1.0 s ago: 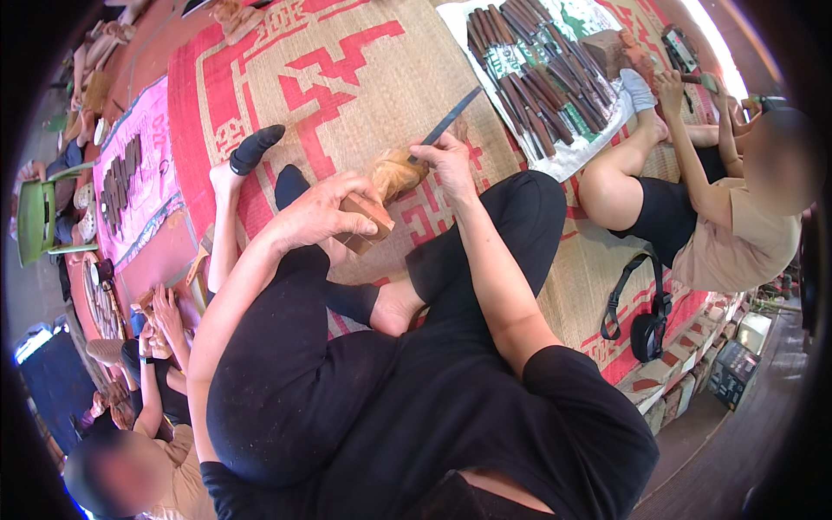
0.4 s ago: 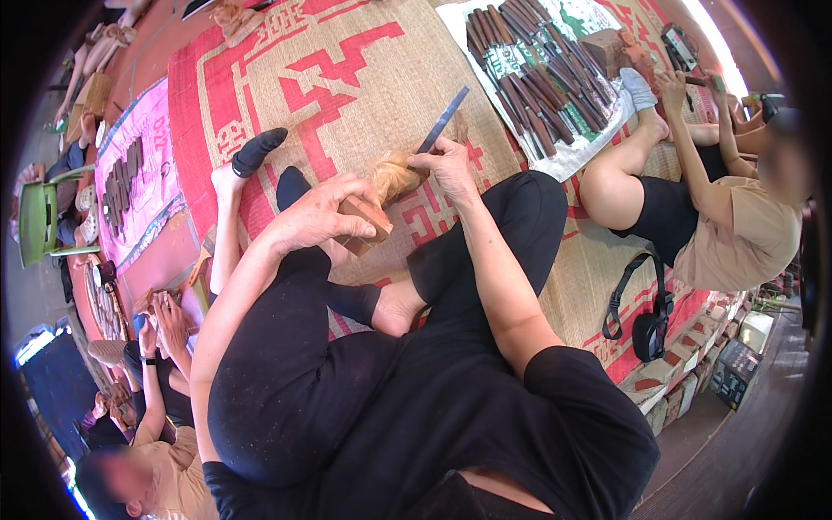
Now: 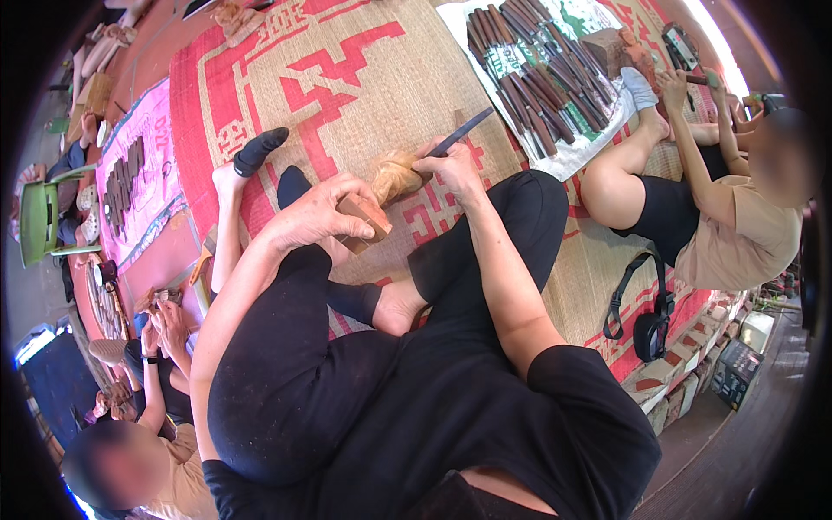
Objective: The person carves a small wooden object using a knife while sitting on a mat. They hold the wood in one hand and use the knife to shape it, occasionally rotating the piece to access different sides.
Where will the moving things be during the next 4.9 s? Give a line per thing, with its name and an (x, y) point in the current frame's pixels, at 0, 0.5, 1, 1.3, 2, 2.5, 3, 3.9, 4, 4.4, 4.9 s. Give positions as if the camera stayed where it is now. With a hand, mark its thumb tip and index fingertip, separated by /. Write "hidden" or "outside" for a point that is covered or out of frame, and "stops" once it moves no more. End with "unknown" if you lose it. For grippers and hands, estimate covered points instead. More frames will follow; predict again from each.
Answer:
flat metal carving knife: (455, 136) (461, 131) (456, 135) (475, 129) (453, 134) (448, 131) (447, 128) (460, 124) stops
left hand: (372, 235)/(373, 209) (368, 234)/(369, 210) (365, 222)/(365, 201) (365, 220)/(364, 197) (363, 209)/(361, 187) (363, 209)/(360, 188) (365, 214)/(362, 192) (367, 219)/(365, 196) (367, 221)/(365, 197) (369, 221)/(368, 197) (370, 225)/(371, 203)
right hand: (418, 165)/(419, 162) (427, 151)/(428, 148) (422, 154)/(423, 152) (433, 140)/(435, 139) (416, 147)/(420, 145) (415, 146)/(416, 146) (418, 144)/(421, 144) (426, 140)/(427, 138) stops

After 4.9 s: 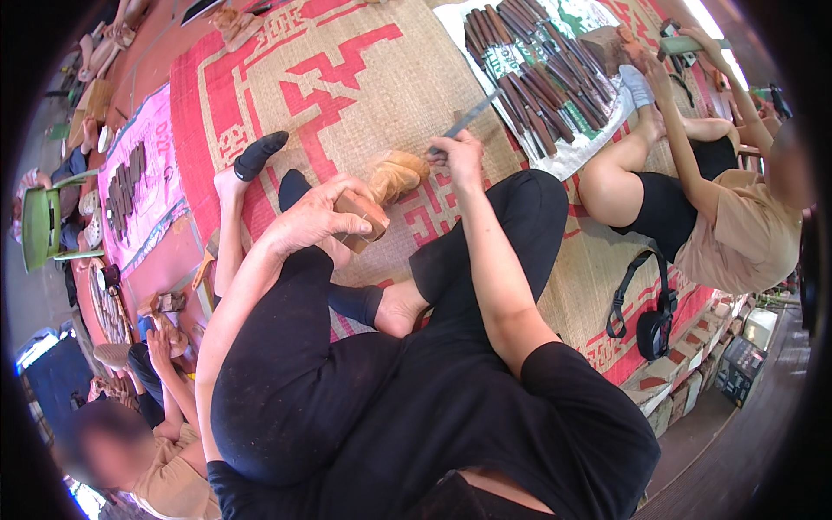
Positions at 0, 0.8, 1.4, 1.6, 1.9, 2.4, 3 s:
flat metal carving knife: (463, 122) (433, 124) (433, 125) (465, 120) (431, 123) stops
right hand: (428, 140)/(428, 142) (409, 152)/(412, 153) (409, 154)/(412, 153) (429, 138)/(432, 138) (406, 154)/(407, 150) stops

